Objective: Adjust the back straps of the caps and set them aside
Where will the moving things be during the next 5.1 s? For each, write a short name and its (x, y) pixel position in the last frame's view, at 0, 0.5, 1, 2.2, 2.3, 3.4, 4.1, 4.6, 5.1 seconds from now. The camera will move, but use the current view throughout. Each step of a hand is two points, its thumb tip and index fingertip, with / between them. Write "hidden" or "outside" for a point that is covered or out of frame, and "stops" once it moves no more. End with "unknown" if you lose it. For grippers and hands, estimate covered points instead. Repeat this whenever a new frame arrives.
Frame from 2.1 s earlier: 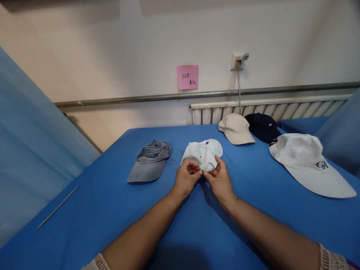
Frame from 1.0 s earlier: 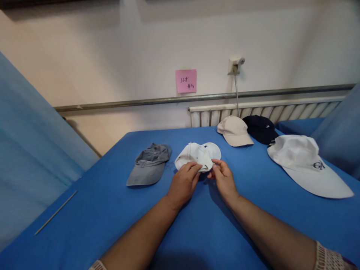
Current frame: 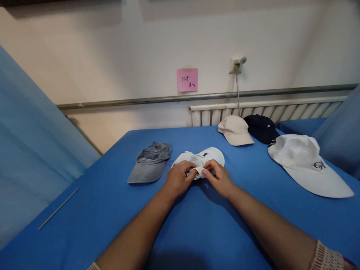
left hand: (197, 172)/(200, 169) (195, 171)/(195, 172) (200, 173)/(196, 173) (196, 170)/(194, 171) (196, 169)/(194, 170) (195, 179)/(197, 172) (195, 178)/(199, 174) (191, 174)/(195, 171) (198, 177)/(200, 168)
right hand: (205, 170)/(205, 170) (202, 176)/(200, 174) (204, 172)/(204, 171) (202, 176)/(202, 176) (201, 178)/(201, 174) (206, 177)/(203, 176) (204, 179)/(205, 179) (205, 174)/(207, 171) (219, 168)/(216, 168)

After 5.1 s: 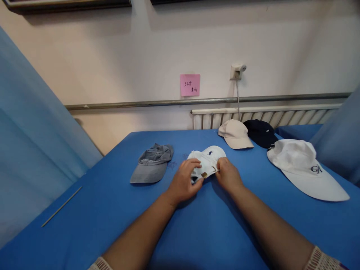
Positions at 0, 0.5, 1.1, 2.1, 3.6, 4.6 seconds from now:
white cap with small navy logo: (206, 161) (205, 167) (206, 170) (206, 169) (202, 166) (201, 167)
left hand: (200, 178)/(202, 169) (194, 169)/(191, 171) (197, 183)/(197, 180) (199, 182)/(198, 180) (184, 162)/(183, 163) (194, 165)/(192, 156)
right hand: (220, 170)/(217, 169) (212, 171)/(209, 169) (211, 180)/(210, 182) (204, 182)/(207, 179) (220, 173)/(221, 172) (205, 182)/(206, 183)

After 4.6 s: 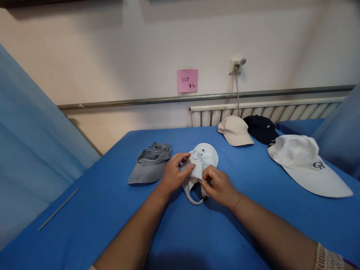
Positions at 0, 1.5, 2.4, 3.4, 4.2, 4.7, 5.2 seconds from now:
white cap with small navy logo: (200, 167) (193, 176) (191, 175) (256, 156) (259, 160) (261, 162) (266, 165)
left hand: (192, 165)/(191, 155) (185, 160)/(185, 153) (182, 156)/(185, 152) (210, 168)/(213, 162) (211, 177)/(214, 175) stops
right hand: (204, 182)/(205, 183) (202, 181)/(204, 185) (222, 155)/(222, 155) (288, 172)/(285, 173) unknown

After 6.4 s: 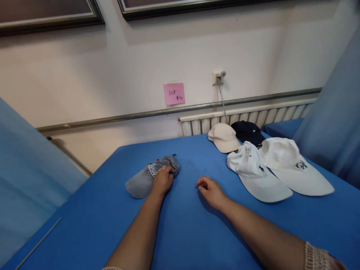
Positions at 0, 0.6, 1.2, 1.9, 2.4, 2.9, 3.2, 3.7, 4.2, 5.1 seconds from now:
gray cap with white lettering: (152, 175) (181, 168) (180, 167) (190, 173) (192, 169) (191, 169) (191, 169) (191, 169) (191, 169) (189, 166)
left hand: (171, 175)/(175, 172) (173, 180)/(181, 171) (181, 180)/(186, 174) (189, 192)/(197, 194) (180, 174)/(183, 166) (198, 193)/(201, 187) (202, 198)/(205, 195) (205, 197)/(206, 198) (205, 194)/(205, 196) (195, 183)/(194, 184)
right hand: (201, 188)/(197, 185) (207, 179)/(203, 172) (210, 180)/(204, 176) (199, 186)/(193, 185) (209, 177)/(205, 172) (213, 182)/(207, 179) (211, 186)/(206, 182) (211, 183)/(206, 180) (210, 183)/(206, 180) (209, 194)/(206, 192)

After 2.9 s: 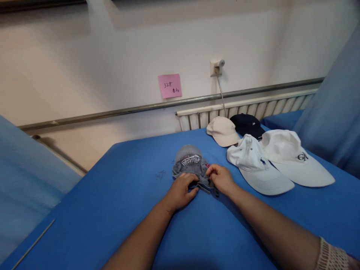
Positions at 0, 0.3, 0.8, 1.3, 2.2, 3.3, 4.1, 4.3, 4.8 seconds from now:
left hand: (197, 190)/(201, 183) (201, 194)/(204, 191) (205, 193)/(206, 194) (204, 189)/(204, 192) (194, 179)/(193, 180) (198, 179)/(197, 183) (198, 180)/(197, 184) (199, 181)/(198, 187) (198, 179)/(197, 183)
right hand: (213, 177)/(207, 175) (210, 181)/(205, 178) (210, 179)/(205, 176) (210, 178)/(205, 175) (209, 189)/(206, 188) (201, 178)/(204, 179) (201, 177)/(204, 178) (200, 178)/(203, 179) (201, 182)/(202, 177)

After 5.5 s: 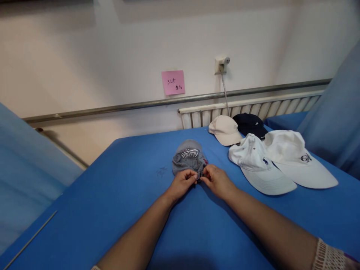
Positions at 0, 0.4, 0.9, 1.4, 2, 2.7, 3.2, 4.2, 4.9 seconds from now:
right hand: (203, 178)/(204, 177) (202, 179)/(200, 175) (203, 179)/(201, 175) (201, 186)/(199, 179) (203, 176)/(200, 172) (201, 180)/(196, 176) (201, 179)/(200, 177) (204, 170)/(204, 173) (201, 180)/(200, 174)

